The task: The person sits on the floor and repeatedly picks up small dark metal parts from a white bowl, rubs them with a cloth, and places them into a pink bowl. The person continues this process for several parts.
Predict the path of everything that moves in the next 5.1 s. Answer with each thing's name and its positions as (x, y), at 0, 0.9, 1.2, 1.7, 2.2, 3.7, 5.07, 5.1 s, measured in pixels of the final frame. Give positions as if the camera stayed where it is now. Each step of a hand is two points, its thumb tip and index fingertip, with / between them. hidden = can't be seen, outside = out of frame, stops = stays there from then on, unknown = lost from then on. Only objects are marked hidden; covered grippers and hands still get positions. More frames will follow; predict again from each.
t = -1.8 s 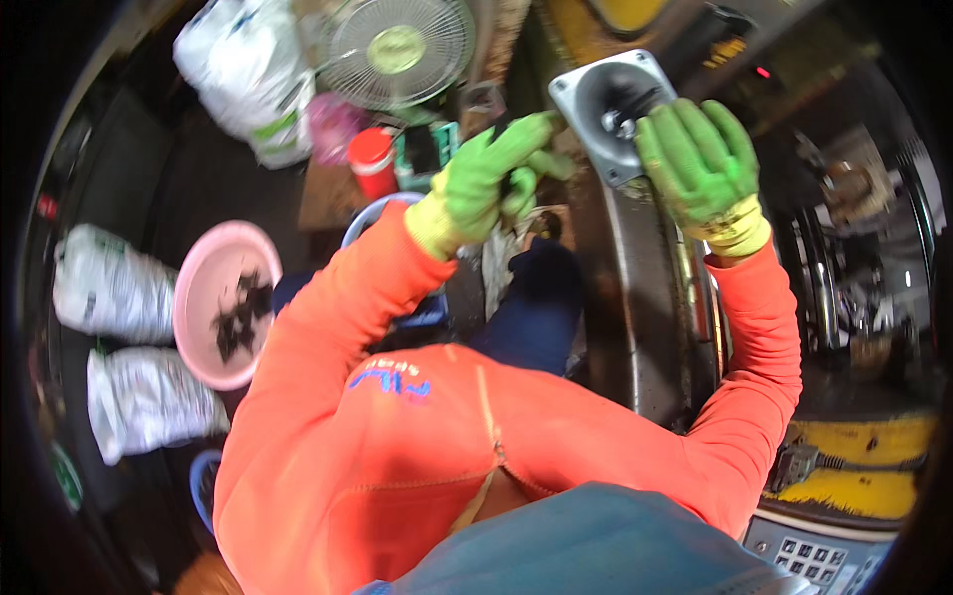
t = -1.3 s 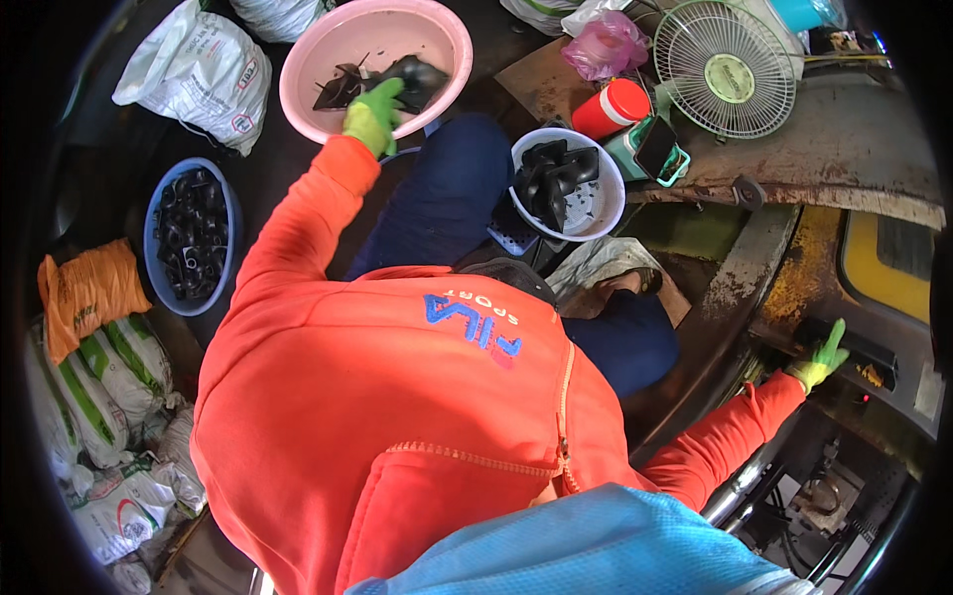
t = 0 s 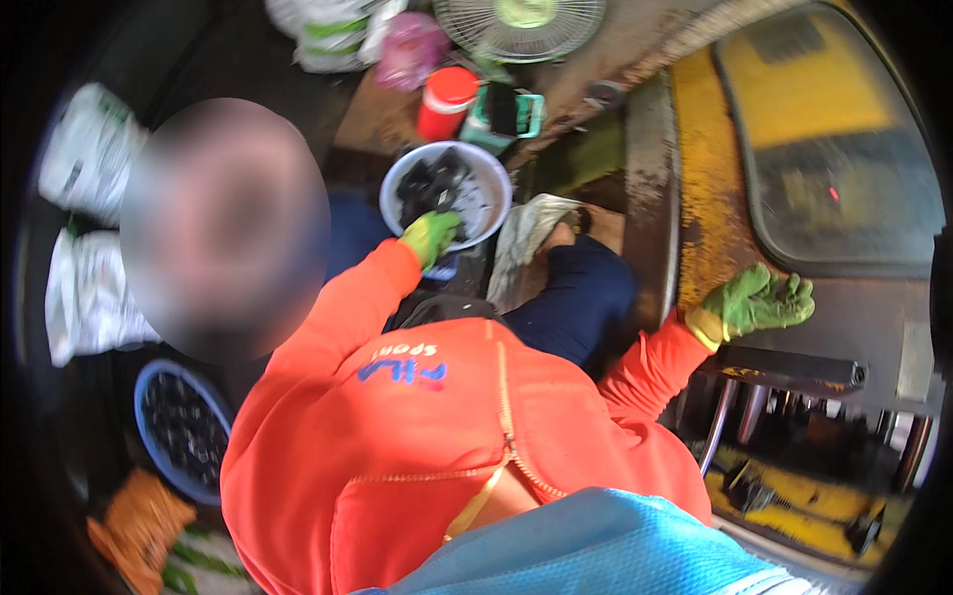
small trimming knife: hidden hidden hidden hidden hidden (406, 244) (498, 168) (510, 166)
yellow sliding machine door with window: (819, 186) (842, 275) stops
left hand: (462, 221)/(455, 235) (448, 231)/(448, 238) (436, 231)/(435, 238) (433, 231)/(430, 239) (434, 232)/(431, 241) (424, 196)/(424, 203) (469, 160)/(481, 153) (459, 149)/(466, 141)
right hand: (758, 262)/(803, 292) (826, 369)/(843, 375) (827, 375)/(843, 383) (820, 370)/(840, 382) (820, 370)/(839, 377) (815, 367)/(834, 374) (521, 138)/(504, 137) (538, 133)/(522, 132)

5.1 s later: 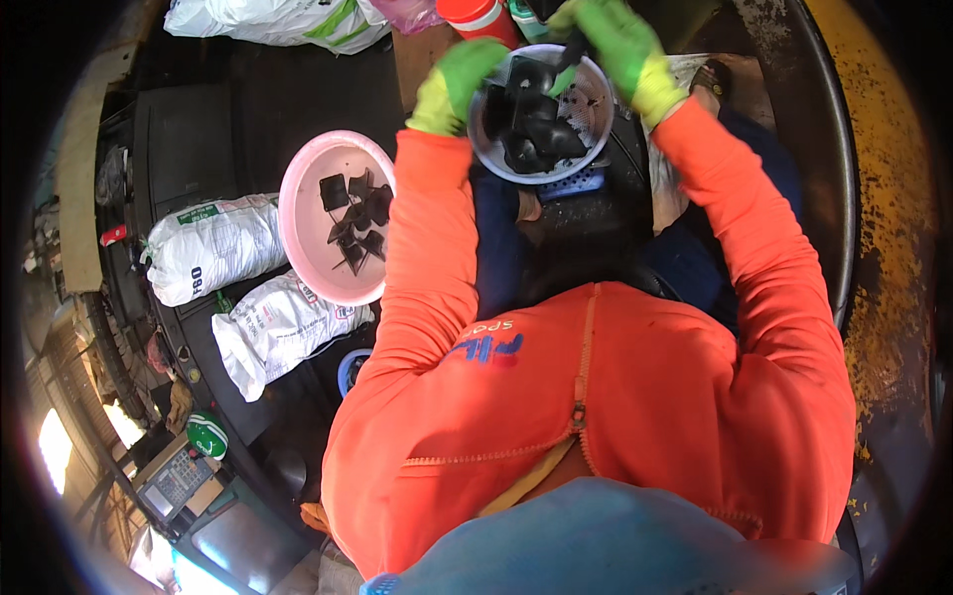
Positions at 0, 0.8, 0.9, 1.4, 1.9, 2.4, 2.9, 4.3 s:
black plastic horn part: (527, 82) (535, 24) outside (507, 32) (500, 58) (499, 80) (495, 80) (523, 83)
small trimming knife: (567, 62) (586, 31) (588, 27) (600, 8) hidden hidden hidden hidden
left hand: (500, 68)/(507, 51) (516, 38)/(500, 31) (529, 42)/(524, 23) (573, 54)/outside (591, 55)/(547, 11) (592, 75)/(568, 25) (590, 77)/(576, 30) (612, 91)/(580, 23)
right hand: (572, 4)/(555, 12) (588, 16)/(602, 30) (587, 2)/(573, 24) (610, 1)/(585, 22) (564, 56)/(559, 23) (564, 90)/(550, 57) (572, 80)/(561, 43) (559, 89)/(549, 33)

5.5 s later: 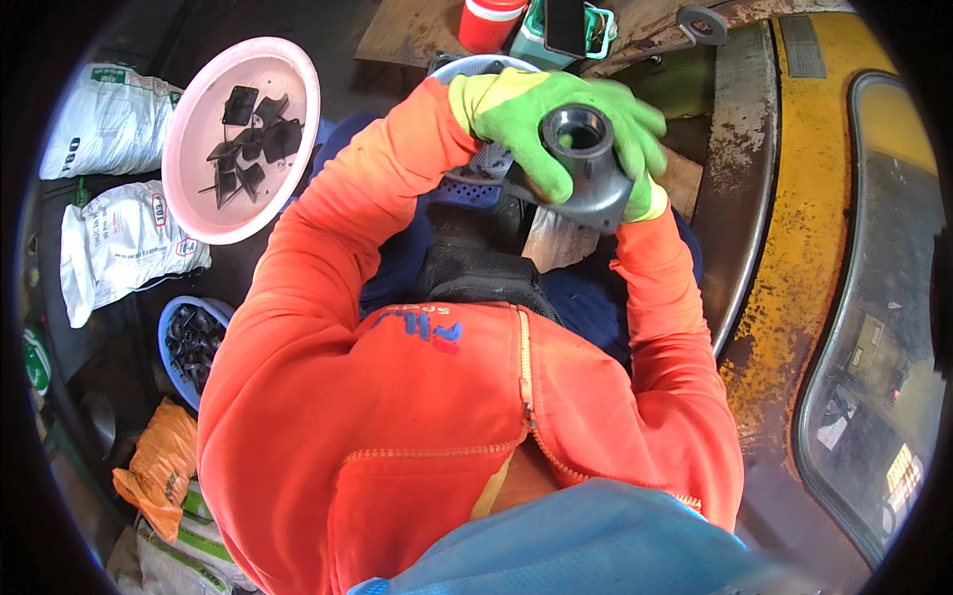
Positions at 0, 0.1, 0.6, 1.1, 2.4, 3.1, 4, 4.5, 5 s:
black plastic horn part: (578, 161) (613, 117) (609, 102) (596, 136) (583, 154) (598, 137) (616, 111) (587, 156) (625, 109)
left hand: (559, 197)/(637, 155) (589, 154)/(647, 95) (621, 130)/(622, 73) (605, 172)/(630, 120) (584, 182)/(626, 137) (605, 170)/(632, 115) (623, 141)/(641, 80) (590, 197)/(630, 151) (609, 138)/(645, 53)
right hand: (559, 158)/(550, 109) (561, 129)/(562, 91) (592, 99)/(615, 61) (540, 168)/(555, 96) (546, 149)/(553, 92) (538, 178)/(556, 116) (580, 110)/(593, 72) (539, 206)/(546, 127) (565, 118)/(583, 74)

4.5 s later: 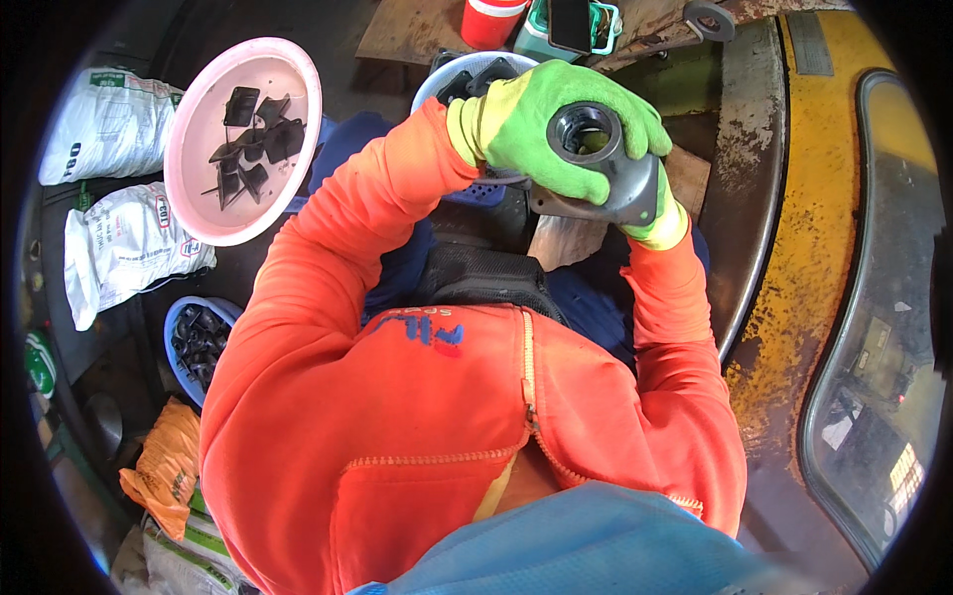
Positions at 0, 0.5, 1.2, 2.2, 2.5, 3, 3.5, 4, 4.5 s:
black plastic horn part: (593, 158) (631, 108) (590, 189) (551, 59) (539, 68) (537, 58) (547, 39) (563, 62) (589, 94)
small trimming knife: hidden hidden hidden (633, 91) (601, 78) (587, 79) (574, 86) (602, 143) (642, 102)
left hand: (596, 200)/(637, 152) (615, 138)/(652, 50) (582, 233)/(629, 190) (544, 8)/(590, 29) (532, 6)/(582, 41) (530, 23)/(571, 21) (540, 61)/outside (572, 111)/outside (588, 139)/(602, 21)
right hand: (544, 207)/(551, 127) (570, 117)/(588, 71) (544, 222)/(538, 154) (633, 76)/(643, 53) (608, 96)/(610, 73) (592, 96)/(591, 72) (576, 102)/(559, 91) (609, 113)/(582, 130) (616, 100)/(606, 80)

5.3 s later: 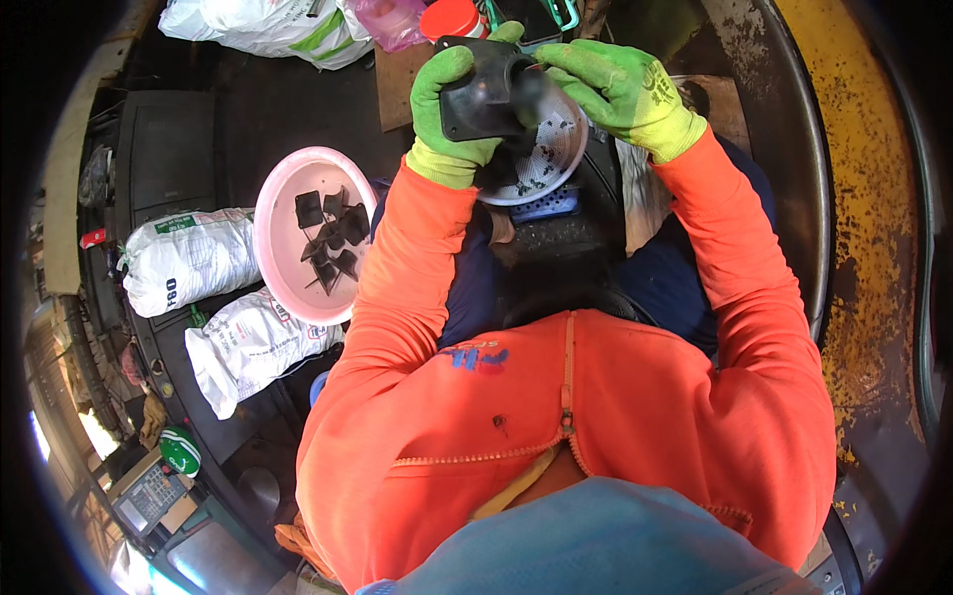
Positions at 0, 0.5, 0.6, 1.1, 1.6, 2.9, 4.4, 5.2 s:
black plastic horn part: (488, 89) (463, 90) (462, 92) (466, 90) (484, 85) (546, 29) (376, 326) (336, 428)
small trimming knife: (554, 70) (532, 86) (534, 89) (529, 105) (579, 116) (640, 22) (579, 66) hidden
left hand: (448, 56)/(513, 33) (428, 89)/(469, 29) (433, 97)/(467, 26) (478, 123)/(437, 13) (520, 121)/(450, 15) (535, 47)/(536, 12) (374, 339)/(366, 326) (357, 411)/(354, 407)
right hand: (552, 76)/(538, 54) (538, 101)/(527, 81) (536, 109)/(525, 91) (531, 119)/(524, 125) (582, 72)/(556, 105) (606, 26)/(604, 5) (571, 71)/(565, 68) (607, 106)/(595, 97)

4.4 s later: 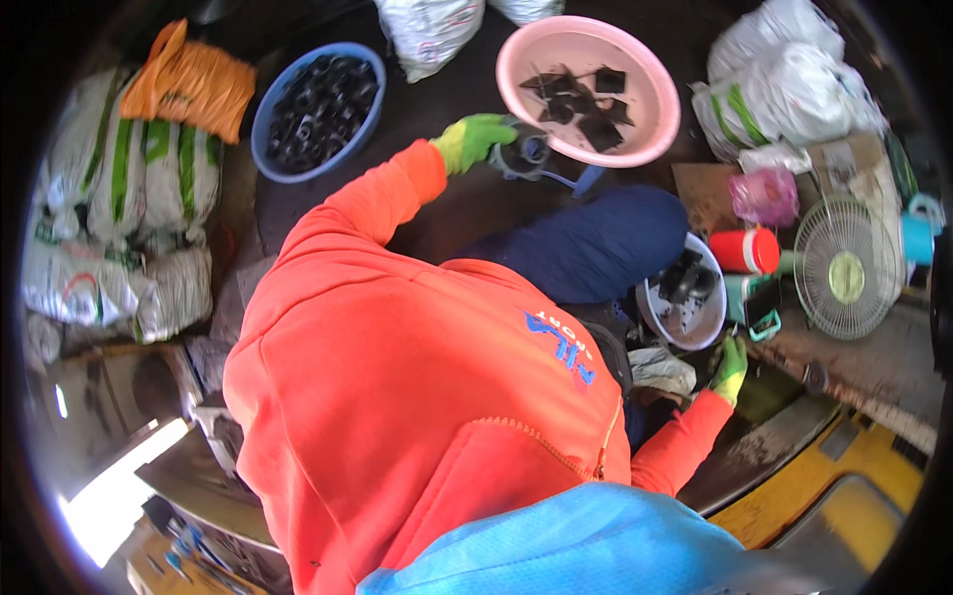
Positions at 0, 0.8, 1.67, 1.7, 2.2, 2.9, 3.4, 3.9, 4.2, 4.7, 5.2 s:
black plastic horn part: (521, 150) (334, 79) hidden hidden hidden hidden hidden hidden hidden hidden hidden
black plastic horn part: hidden hidden (695, 293) (695, 293) (686, 286) (760, 353) (760, 357) (753, 370) (741, 370) (738, 354) (737, 346)
small trimming knife: (731, 342) hidden (756, 370) (757, 369) (750, 359) (761, 379) hidden hidden hidden (758, 369) (756, 354)
left hand: (507, 147)/(519, 139) (359, 104)/(362, 101) (669, 159)/(684, 160) (688, 192)/(707, 192) (692, 288)/(697, 277) (751, 363)/(784, 349) (756, 372)/(779, 342) (746, 383)/(771, 371) (736, 380)/(757, 380) (727, 364)/(753, 362) (732, 357)/(755, 353)
right hand: (729, 337)/(729, 332) (700, 359)/(703, 349) (752, 369)/(751, 362) (753, 370)/(752, 363) (746, 360)/(741, 353) (765, 373)/(761, 355) (742, 347)/(758, 346) (725, 351)/(748, 338) (721, 364)/(728, 343) (745, 352)/(763, 353) (748, 345)/(766, 348)

